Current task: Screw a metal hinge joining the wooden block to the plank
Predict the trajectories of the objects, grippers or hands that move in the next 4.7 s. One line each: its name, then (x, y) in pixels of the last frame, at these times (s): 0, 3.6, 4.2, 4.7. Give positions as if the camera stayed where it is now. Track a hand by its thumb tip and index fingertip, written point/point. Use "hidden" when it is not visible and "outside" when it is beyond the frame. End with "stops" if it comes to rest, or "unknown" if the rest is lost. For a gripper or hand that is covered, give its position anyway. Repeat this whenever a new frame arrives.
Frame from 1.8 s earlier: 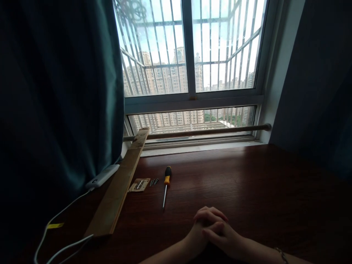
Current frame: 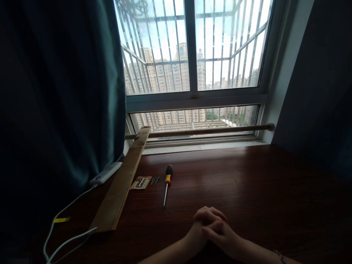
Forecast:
long wooden plank: (128, 171) (152, 160) (205, 181) (215, 180)
left hand: (222, 225)/(225, 221) (147, 164)/(148, 163) (198, 195)/(195, 180) (205, 195)/(202, 181)
right hand: (203, 230)/(196, 221) (153, 187)/(158, 182) (219, 208)/(217, 201) (226, 207)/(223, 201)

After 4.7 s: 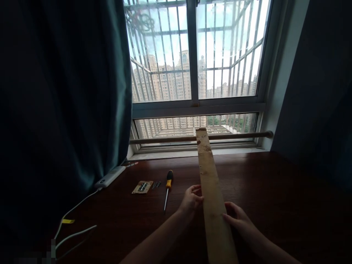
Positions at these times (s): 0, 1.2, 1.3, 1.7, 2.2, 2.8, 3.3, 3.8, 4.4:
yellow and black screwdriver: (168, 188) (168, 188) (168, 188) (168, 188) (168, 188) (168, 186) (196, 194) (227, 225) (273, 198)
left hand: (204, 200)/(201, 186) (207, 202)/(205, 190) (208, 202)/(205, 190) (208, 202)/(205, 191) (184, 182)/(182, 180) (171, 185)/(168, 187) (200, 191)/(199, 197) (226, 232)/(225, 230) (195, 192)/(194, 205)
right hand: (223, 213)/(221, 207) (227, 215)/(223, 207) (227, 214)/(223, 207) (227, 215)/(224, 208) (231, 208)/(231, 200) (224, 208)/(220, 199) (226, 207)/(221, 198) (228, 207)/(223, 209) (265, 187)/(269, 189)

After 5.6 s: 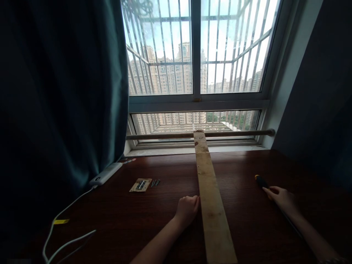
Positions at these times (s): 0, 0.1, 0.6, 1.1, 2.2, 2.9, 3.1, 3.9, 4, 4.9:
pair of metal screws: (157, 183) (157, 183) (157, 183) (157, 183) (184, 196) (177, 208) (173, 210) (173, 212) (171, 214) (213, 205)
left hand: (199, 198)/(197, 206) (199, 197)/(197, 205) (163, 179)/(160, 182) (159, 183)/(156, 184) (177, 184)/(176, 185) (176, 205)/(179, 200) (172, 213)/(178, 208) (172, 214)/(171, 211) (171, 216)/(171, 212) (215, 209)/(214, 211)
right hand: (265, 188)/(269, 190) (265, 187)/(269, 190) (230, 194)/(230, 192) (229, 193)/(227, 193) (219, 193)/(216, 196) (225, 192)/(223, 195) (225, 192)/(223, 195) (225, 194)/(223, 196) (225, 194)/(223, 196) (214, 211)/(211, 206)

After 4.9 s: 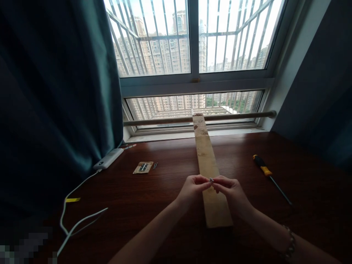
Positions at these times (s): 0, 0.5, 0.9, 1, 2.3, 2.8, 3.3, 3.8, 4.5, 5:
pair of metal screws: (211, 181) (214, 188) (248, 168) (251, 170) (254, 173) (257, 176) stops
pair of metal screws: (155, 165) (155, 165) (155, 165) (155, 165) (155, 165) (155, 165) (157, 166) (159, 166) (183, 162) (215, 183)
left hand: (213, 185)/(213, 186) (215, 191)/(214, 194) (179, 163)/(179, 164) (177, 163)/(177, 164) (178, 168)/(178, 169) (156, 167)/(153, 167) (154, 169)/(155, 170) (157, 167)/(158, 168) (183, 165)/(182, 164) (214, 189)/(213, 188)
right hand: (213, 186)/(209, 182) (212, 191)/(212, 189) (247, 167)/(249, 168) (251, 169)/(252, 169) (254, 172)/(259, 170) (225, 171)/(227, 177) (224, 173)/(226, 179) (224, 173)/(226, 179) (222, 174)/(221, 178) (213, 187)/(210, 188)

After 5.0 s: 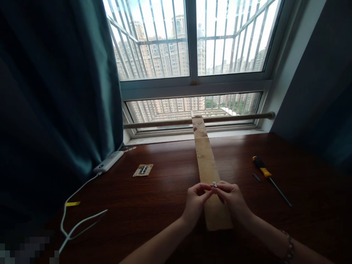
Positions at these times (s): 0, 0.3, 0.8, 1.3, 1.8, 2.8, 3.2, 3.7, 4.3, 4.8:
pair of metal screws: (215, 186) (215, 185) (218, 178) (248, 173) (249, 177) (250, 176) (251, 176) (253, 175) stops
left hand: (214, 191)/(212, 190) (215, 191)/(214, 191) (211, 187)/(210, 186) (198, 177)/(197, 178) (197, 177)/(197, 178) (198, 177)/(197, 178) (198, 177)/(197, 178) (198, 178)/(197, 178) (202, 179)/(203, 181) (203, 182)/(204, 183)
right hand: (213, 189)/(209, 190) (214, 188)/(210, 191) (218, 180)/(217, 184) (249, 174)/(250, 172) (249, 178)/(250, 176) (252, 176)/(252, 176) (252, 176)/(253, 175) (254, 174)/(256, 173) (220, 175)/(217, 181) (219, 179)/(215, 178)

